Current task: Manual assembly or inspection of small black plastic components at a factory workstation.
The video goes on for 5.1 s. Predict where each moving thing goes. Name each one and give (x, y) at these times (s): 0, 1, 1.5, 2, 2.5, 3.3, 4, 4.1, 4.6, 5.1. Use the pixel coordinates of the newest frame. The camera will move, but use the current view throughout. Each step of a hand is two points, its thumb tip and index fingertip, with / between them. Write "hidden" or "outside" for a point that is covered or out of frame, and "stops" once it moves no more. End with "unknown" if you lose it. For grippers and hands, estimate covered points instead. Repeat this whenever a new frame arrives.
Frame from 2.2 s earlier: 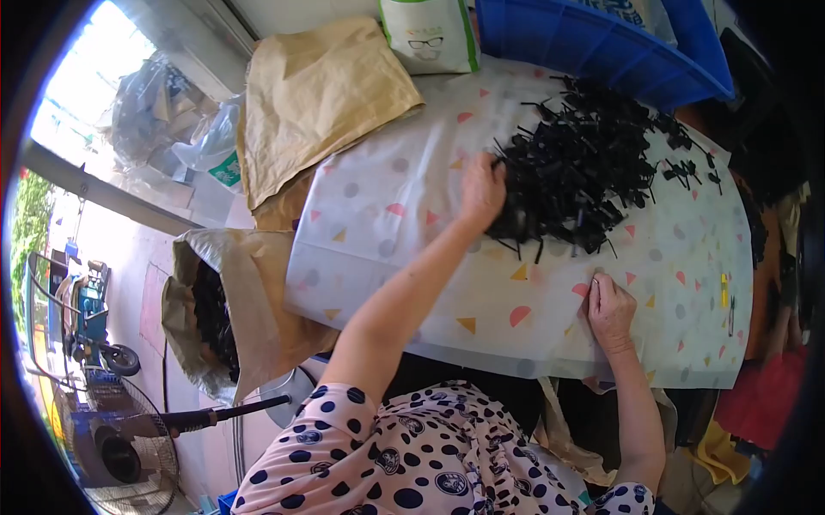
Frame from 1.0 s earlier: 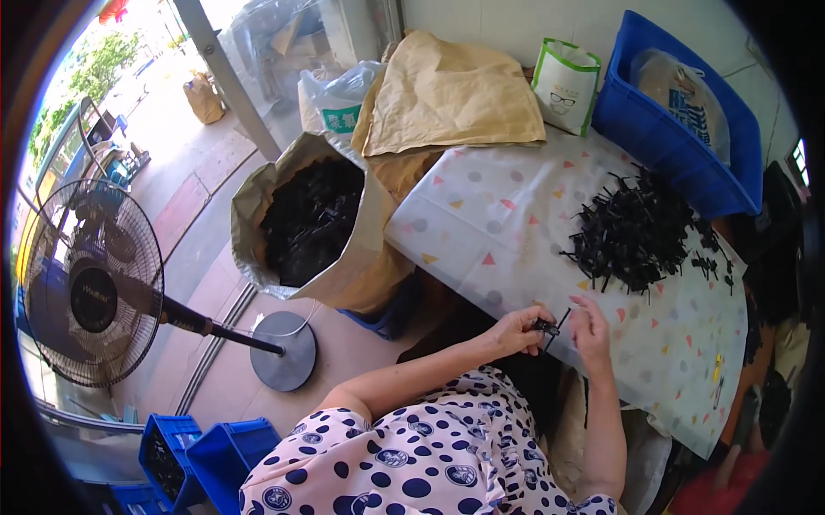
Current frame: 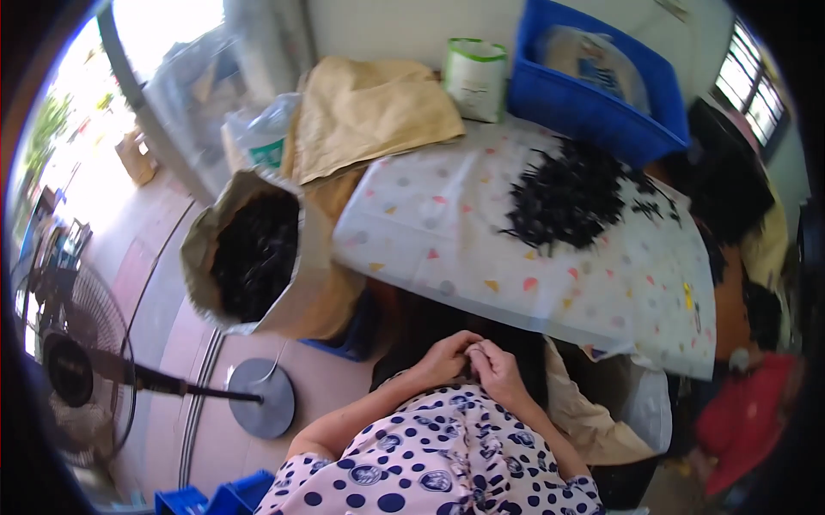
black plastic buckle part: (480, 336) (478, 339) (481, 337) (463, 333) (476, 318) (472, 322) (478, 318) (478, 320) (472, 324) (482, 334)
small metal trimming blade: hidden (488, 336) hidden hidden hidden (477, 322) (484, 323) (483, 324) (476, 321) (476, 328)
left hand: (468, 356)/(482, 341) (455, 347)/(476, 336) (470, 349)/(468, 318) (454, 348)/(459, 319) (475, 330)/(482, 306) (470, 331)/(480, 309) (473, 329)/(480, 308) (473, 330)/(480, 310) (468, 332)/(479, 310) (477, 334)/(491, 317)
right hand: (474, 353)/(472, 354) (474, 346)/(472, 344) (489, 338)/(491, 331) (468, 341)/(470, 335) (496, 312)/(481, 313) (481, 325)/(470, 315) (491, 324)/(474, 320) (487, 326)/(471, 323) (479, 324)/(467, 322) (492, 334)/(482, 334)

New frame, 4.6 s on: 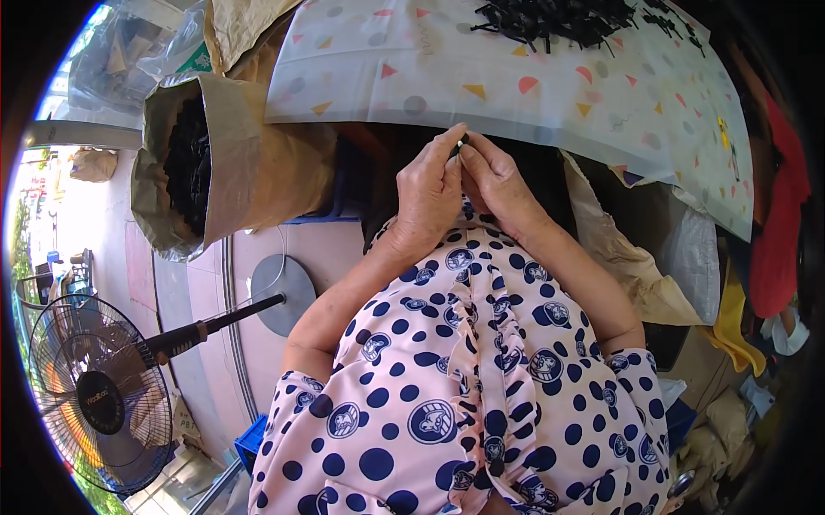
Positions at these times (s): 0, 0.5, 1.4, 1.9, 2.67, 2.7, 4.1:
black plastic buckle part: (456, 148) (469, 159) (455, 166) (451, 162) hidden hidden hidden
black plastic buckle part: hidden hidden hidden hidden (554, 38) (553, 38) (479, 157)
small metal trimming blade: (460, 143) (463, 152) (467, 168) (460, 159) (566, 23) (563, 23) (516, 158)
left hand: (453, 159)/(461, 129) (461, 159)/(477, 134) (463, 179)/(460, 161) (458, 171)/(453, 156) (460, 170)/(470, 161) (466, 165)/(473, 151) (489, 170)/(488, 144)
right hand: (465, 146)/(450, 147) (485, 156)/(471, 159) (470, 175)/(467, 180) (465, 164)/(463, 170) (555, 24)/(562, 38) (555, 26)/(562, 40) (498, 173)/(496, 163)

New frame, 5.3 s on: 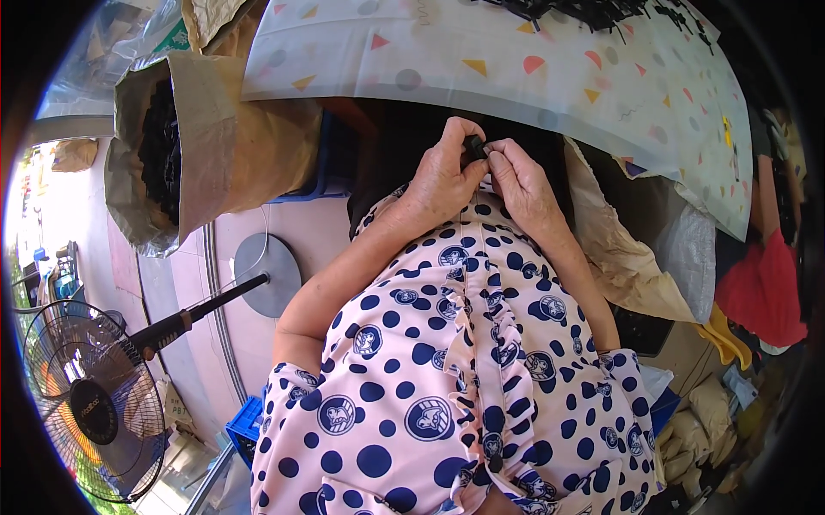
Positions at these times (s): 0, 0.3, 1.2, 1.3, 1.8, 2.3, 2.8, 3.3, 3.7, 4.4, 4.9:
black plastic buckle part: (473, 148) (477, 150) (490, 153) (494, 162) (480, 139) (470, 141) (449, 133) hidden hidden hidden hidden
small metal trimming blade: (486, 151) (485, 149) (494, 138) (495, 136) (500, 129) (477, 139) hidden hidden hidden hidden hidden
left hand: (484, 163)/(477, 139) (478, 162)/(477, 137) (487, 151)/(505, 127) (495, 157)/(514, 137) (479, 154)/(488, 119) (472, 152)/(478, 121) (428, 142)/(439, 112) (149, 130)/(148, 109) (250, 76)/(238, 45) (436, 54)/(440, 48) (430, 53)/(433, 48)
right hand: (493, 156)/(487, 159) (489, 153)/(484, 156) (515, 144)/(499, 139) (512, 150)/(495, 141) (502, 138)/(483, 133) (483, 142)/(468, 131) (462, 127)/(448, 123) (508, 10)/(521, 2) (535, 13)/(539, 20) (527, 42)/(532, 48) (519, 39)/(524, 42)

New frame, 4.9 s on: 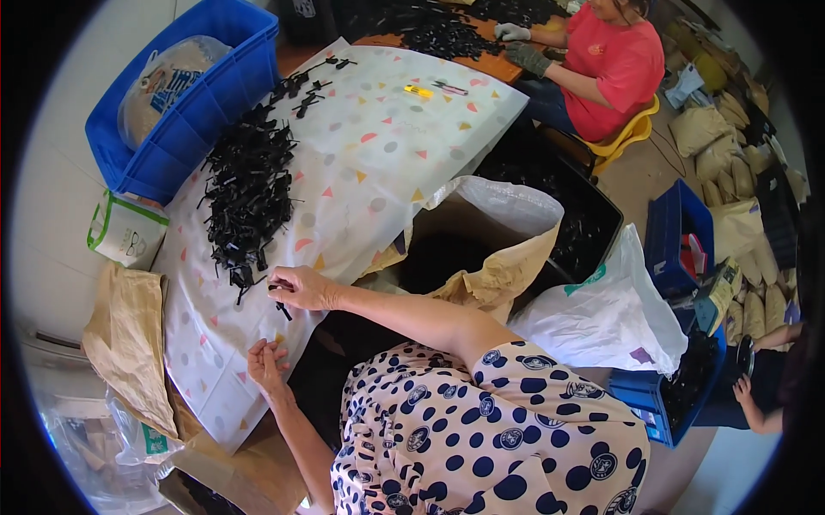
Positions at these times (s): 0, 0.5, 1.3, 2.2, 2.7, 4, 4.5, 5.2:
black plastic buckle part: (280, 294) (282, 295) (284, 295) (304, 352) (298, 361) (299, 394) (284, 396) (303, 391)
small metal trimming blade: hidden hidden hidden hidden hidden (298, 389) (293, 368) (295, 371)
left hand: (265, 346)/(263, 340) (266, 345)/(264, 339) (275, 343)/(264, 333) (312, 360)/(293, 350) (316, 368)/(298, 355) (307, 397)/(289, 392) (282, 400)/(270, 382) (312, 392)/(291, 373)
right hand: (272, 297)/(279, 288) (273, 298)/(276, 287) (276, 296)/(277, 286) (290, 346)/(295, 343) (301, 362)/(300, 359) (302, 392)/(303, 392) (293, 381)/(291, 379) (295, 385)/(296, 384)

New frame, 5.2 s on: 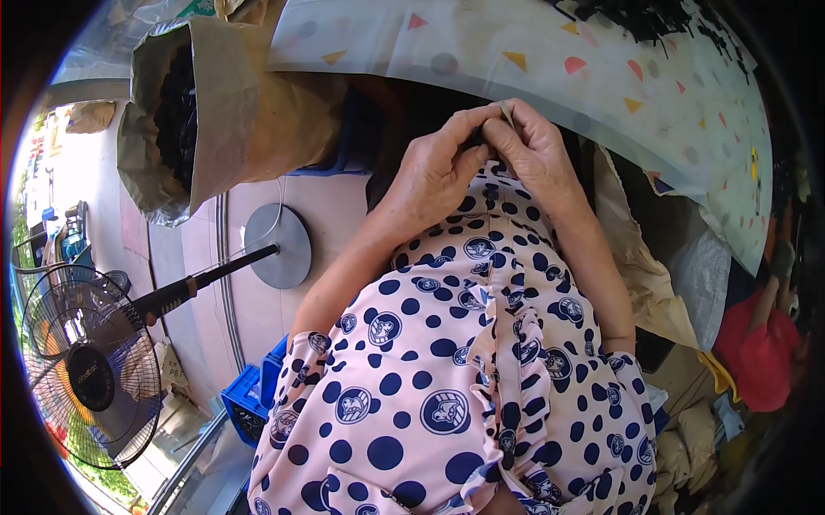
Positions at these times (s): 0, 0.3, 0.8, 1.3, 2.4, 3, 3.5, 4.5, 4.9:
black plastic buckle part: (477, 136) (467, 113) (465, 118) (496, 74) (504, 49) hidden hidden hidden (509, 46)
black plastic buckle part: hidden hidden hidden hidden (588, 34) (588, 25) (564, 57) (539, 48) (525, 16)
small metal trimming blade: (508, 116) (476, 119) (473, 113) (504, 81) hidden (603, 5) (578, 37) (547, 51) (569, 34)
left hand: (483, 150)/(496, 109) (469, 131)/(472, 94) (465, 135)/(474, 92) (496, 92)/(498, 52) (508, 27)/(516, 31) (575, 70)/(566, 9) (572, 84)/(569, 36) (538, 60)/(539, 33) (525, 12)/outside
right hand: (488, 124)/(478, 121) (485, 115)/(460, 109) (478, 116)/(459, 107) (513, 81)/(485, 74) (590, 52)/(592, 33) (601, 8)/(599, 25) (575, 35)/(568, 51) (549, 53)/(540, 55) (566, 38)/(553, 40)

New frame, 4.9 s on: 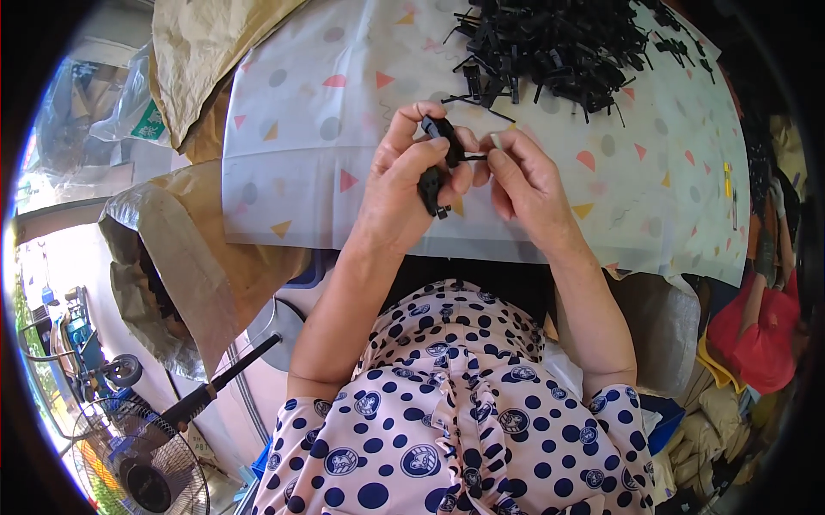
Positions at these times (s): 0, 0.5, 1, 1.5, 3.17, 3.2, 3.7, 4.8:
black plastic buckle part: (431, 191) (452, 231) hidden hidden hidden hidden hidden hidden
black plastic buckle part: (445, 139) (489, 179) (482, 159) (478, 146) hidden hidden hidden hidden
black plastic buckle part: (472, 77) (472, 77) (472, 77) (472, 77) (469, 145) (471, 148) (458, 146) (434, 153)
small metal trimming blade: (496, 142) (512, 154) (491, 160) (482, 151) hidden hidden (471, 157) (497, 142)
left hand: (442, 141)/(444, 109) (483, 175)/(502, 144) (477, 174)/(484, 140) (472, 163)/(477, 132) (448, 149)/(460, 125) (449, 150)/(462, 128) (465, 164)/(459, 132) (429, 156)/(430, 125)
right hand: (493, 151)/(481, 151) (502, 167)/(489, 163) (500, 156)/(478, 157) (487, 149)/(469, 144) (489, 170)/(489, 168) (488, 175)/(487, 170) (480, 150)/(463, 137) (485, 154)/(473, 150)

